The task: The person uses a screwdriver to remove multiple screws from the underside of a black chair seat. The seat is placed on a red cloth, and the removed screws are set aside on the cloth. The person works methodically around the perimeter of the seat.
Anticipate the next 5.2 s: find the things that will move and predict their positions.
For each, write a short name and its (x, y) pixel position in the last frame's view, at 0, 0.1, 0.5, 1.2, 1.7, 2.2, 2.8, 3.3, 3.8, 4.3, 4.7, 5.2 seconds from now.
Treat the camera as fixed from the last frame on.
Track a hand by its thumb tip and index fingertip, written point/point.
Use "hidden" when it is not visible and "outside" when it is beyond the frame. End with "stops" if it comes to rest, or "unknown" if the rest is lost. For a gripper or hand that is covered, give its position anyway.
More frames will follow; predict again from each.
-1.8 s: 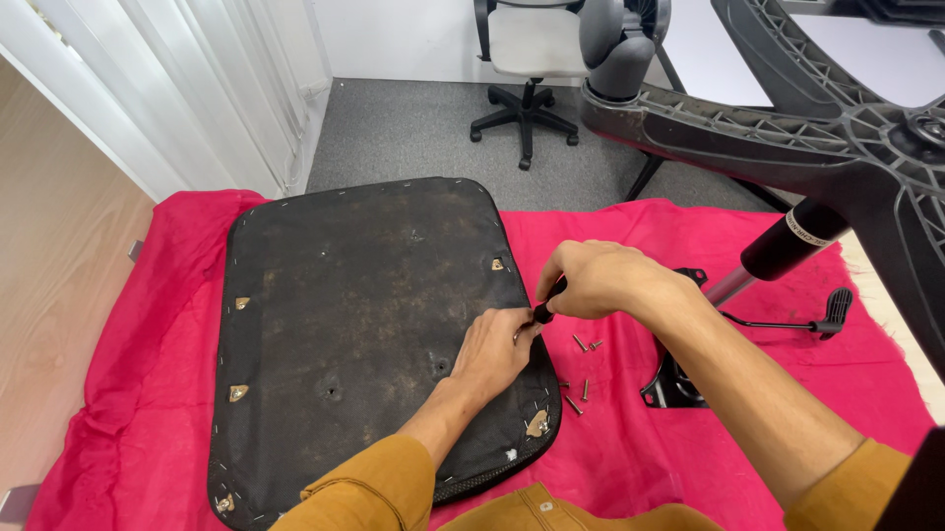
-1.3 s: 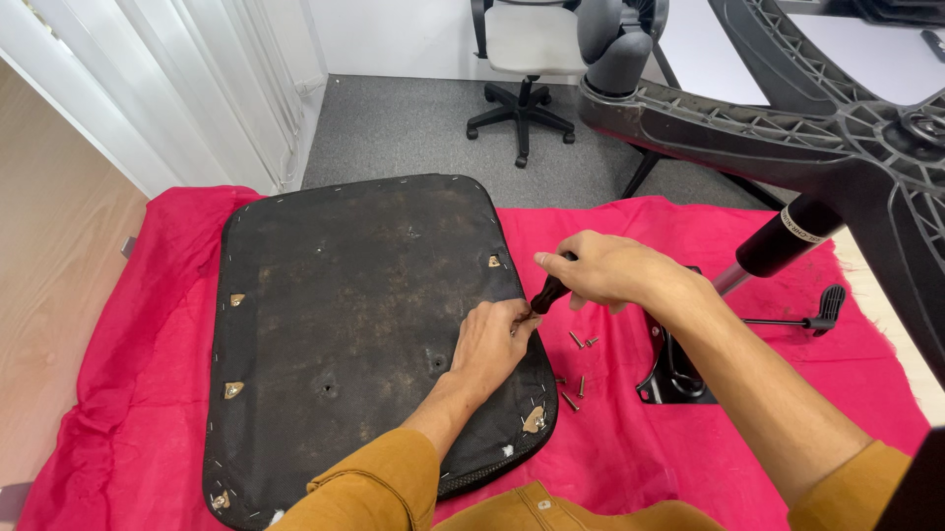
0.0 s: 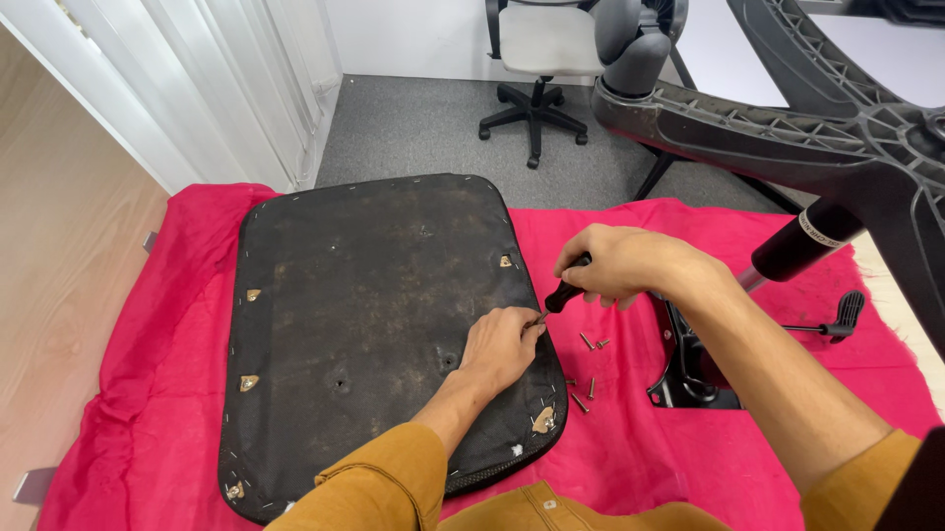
right hand: (569, 277)/(566, 276) (576, 287)/(561, 282) (539, 263)/(545, 268) (543, 288)/(532, 276) (546, 260)/(563, 271) (542, 285)/(550, 282) (561, 285)/(550, 279) (551, 260)/(567, 276) (565, 288)/(554, 284) (563, 253)/(571, 256) (559, 266)/(558, 262) (543, 249)/(562, 257)

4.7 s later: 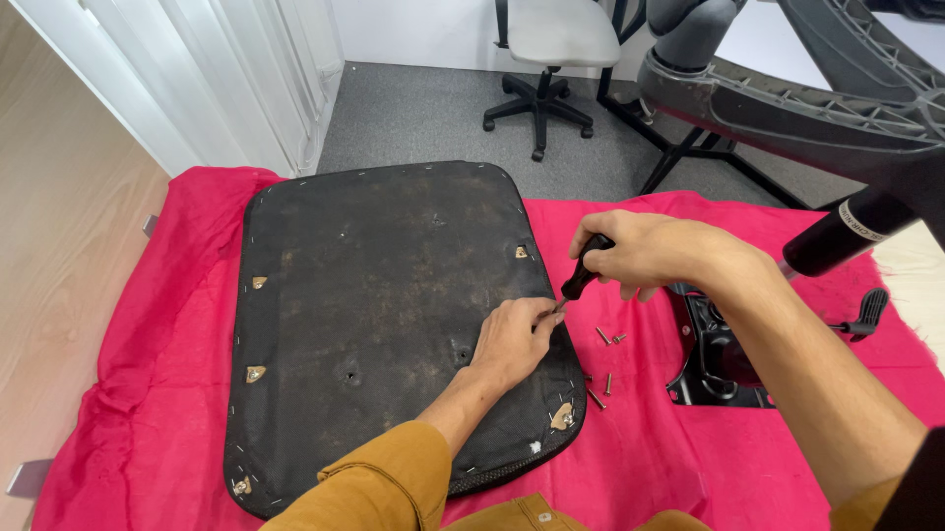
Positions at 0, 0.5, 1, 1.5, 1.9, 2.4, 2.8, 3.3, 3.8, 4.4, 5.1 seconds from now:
left hand: (559, 313)/(558, 310) (560, 319)/(553, 314) (559, 319)/(558, 312) (567, 319)/(561, 312) (559, 320)/(554, 324) (563, 320)/(551, 318) (566, 315)/(559, 314) (572, 323)/(555, 312) (558, 323)/(554, 315) (561, 333)/(547, 320) (564, 328)/(552, 318)
right hand: (582, 260)/(579, 255) (565, 241)/(583, 251) (596, 286)/(578, 296) (574, 257)/(592, 265) (592, 287)/(583, 265) (586, 248)/(588, 256) (595, 284)/(573, 285) (569, 252)/(586, 276) (573, 280)/(570, 267) (566, 272)/(567, 276) (577, 263)/(591, 271)

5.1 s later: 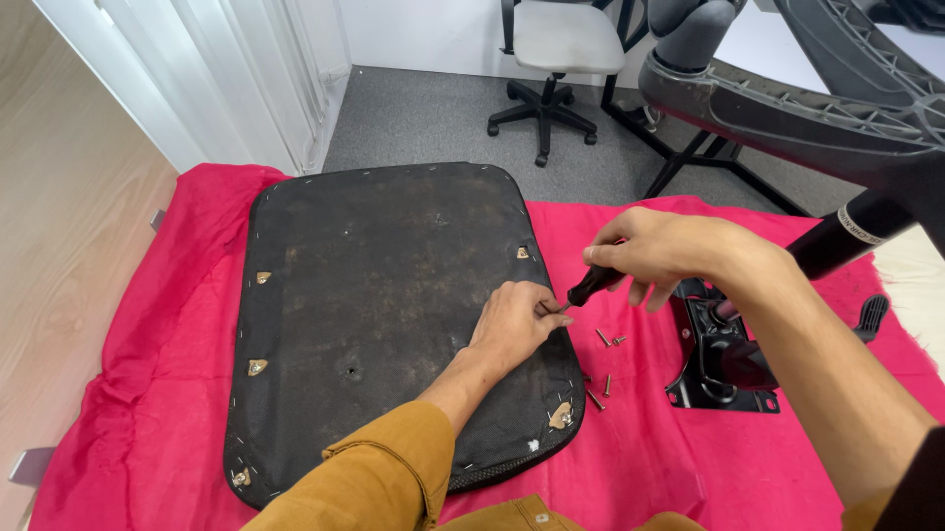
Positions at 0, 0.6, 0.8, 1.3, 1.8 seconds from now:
right hand: (582, 256)/(596, 266) (572, 266)/(577, 264) (583, 253)/(596, 261) (578, 284)/(567, 281) (568, 250)/(582, 267)

